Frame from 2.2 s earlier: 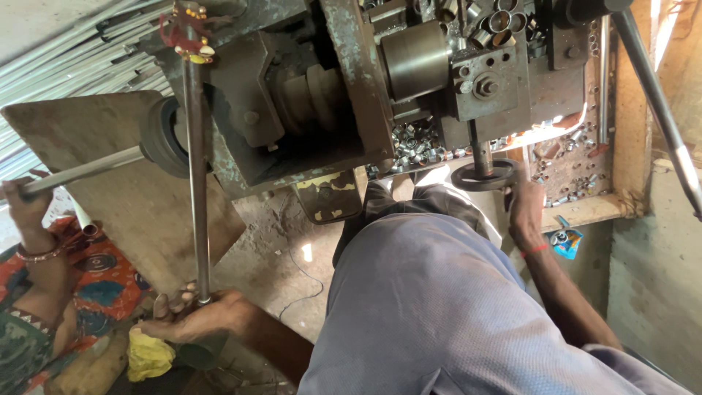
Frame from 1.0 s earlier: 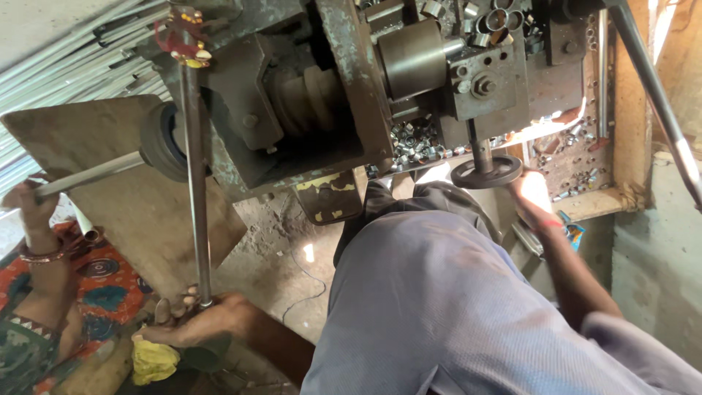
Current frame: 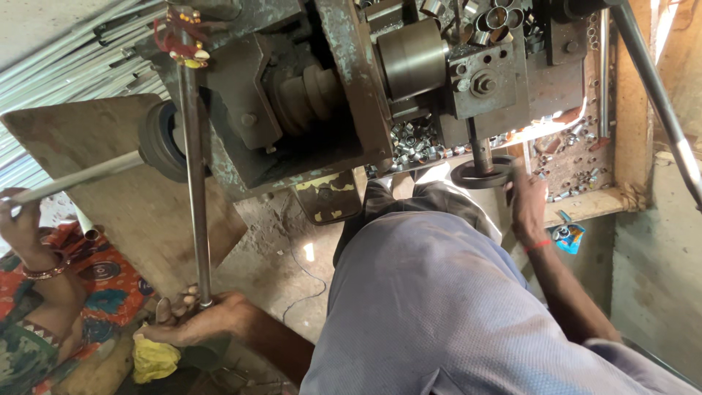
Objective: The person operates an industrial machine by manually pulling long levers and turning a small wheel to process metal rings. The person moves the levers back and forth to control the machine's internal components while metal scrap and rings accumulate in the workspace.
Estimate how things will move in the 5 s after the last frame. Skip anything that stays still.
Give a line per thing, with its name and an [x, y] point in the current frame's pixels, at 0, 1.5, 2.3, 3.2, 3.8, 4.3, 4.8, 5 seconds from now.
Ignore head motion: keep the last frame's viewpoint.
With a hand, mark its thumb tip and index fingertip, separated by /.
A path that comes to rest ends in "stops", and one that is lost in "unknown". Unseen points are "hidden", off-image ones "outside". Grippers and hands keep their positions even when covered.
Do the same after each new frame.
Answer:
long steel lever with red and yellow decoration: [196, 173] [199, 179] [201, 177] [210, 177] stops
left hand: [139, 334]/[166, 307] [140, 337]/[166, 310] [141, 337]/[167, 307] [164, 336]/[188, 308] stops
right hand: [515, 156]/[498, 184] [495, 160]/[478, 186] [459, 181]/[460, 190] [459, 176]/[458, 171] [458, 176]/[450, 172] [458, 177]/[455, 171] [453, 174]/[448, 168] [450, 178]/[445, 172]

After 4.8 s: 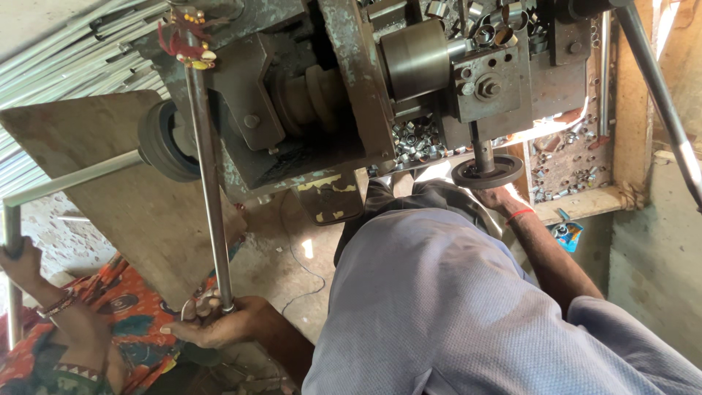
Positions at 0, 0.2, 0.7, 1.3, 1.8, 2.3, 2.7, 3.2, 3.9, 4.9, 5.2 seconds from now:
long steel lever with red and yellow decoration: [208, 177] [209, 177] [196, 178] [197, 180] [198, 179] [195, 180] [206, 184] [195, 183] [197, 182] stops
left hand: [166, 332]/[192, 307] [163, 333]/[191, 309] [135, 333]/[166, 310] [140, 330]/[168, 310] [140, 330]/[171, 311] [142, 334]/[164, 311] [161, 346]/[190, 319] [139, 341]/[164, 315] [143, 340]/[166, 311] [146, 337]/[175, 311] [145, 339]/[179, 314]
right hand: [453, 173]/[448, 167] [450, 177]/[445, 170] [502, 179]/[493, 180] [545, 150]/[507, 181] [547, 152]/[510, 175] [501, 173]/[494, 186] [482, 175]/[485, 171] [492, 180]/[487, 173] [543, 148]/[508, 182] [464, 188]/[464, 185] [473, 173]/[473, 176]

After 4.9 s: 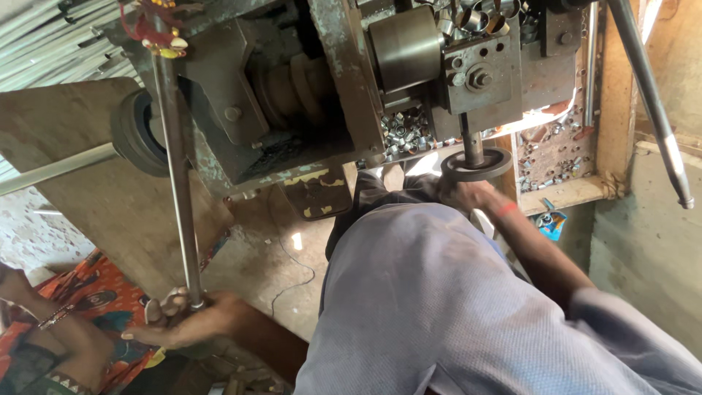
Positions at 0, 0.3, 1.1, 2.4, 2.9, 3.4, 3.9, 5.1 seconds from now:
left hand: [130, 337]/[160, 309] [129, 338]/[164, 312] [119, 337]/[150, 313] [140, 336]/[163, 308] [116, 336]/[153, 315] stops
right hand: [453, 180]/[453, 176] [461, 165]/[462, 167] [531, 146]/[493, 158] [464, 165]/[466, 163] [483, 176]/[471, 175] [529, 145]/[492, 160] [539, 140]/[516, 149] [464, 178]/[457, 184]

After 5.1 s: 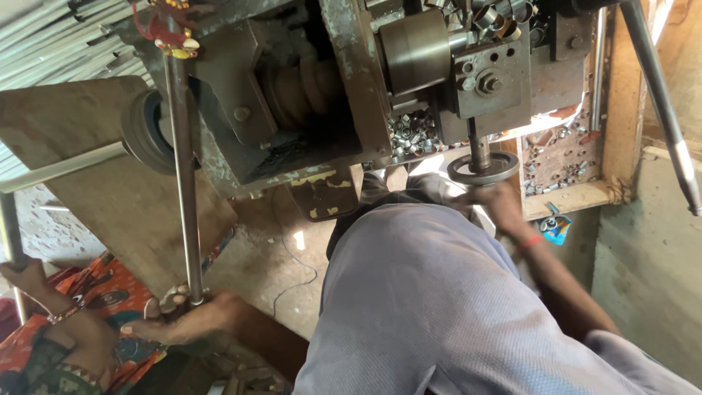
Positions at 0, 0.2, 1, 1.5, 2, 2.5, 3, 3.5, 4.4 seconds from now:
left hand: [119, 332]/[155, 311] [124, 330]/[158, 307] [124, 328]/[153, 307] [124, 326]/[153, 302] [133, 329]/[162, 311] [124, 327]/[156, 306] stops
right hand: [469, 180]/[462, 186] [475, 172]/[471, 172] [545, 137]/[515, 151] [478, 158]/[469, 158] [476, 165]/[472, 162] [469, 178]/[464, 174] [542, 141]/[521, 133] [462, 169]/[467, 195] [450, 184]/[452, 177]

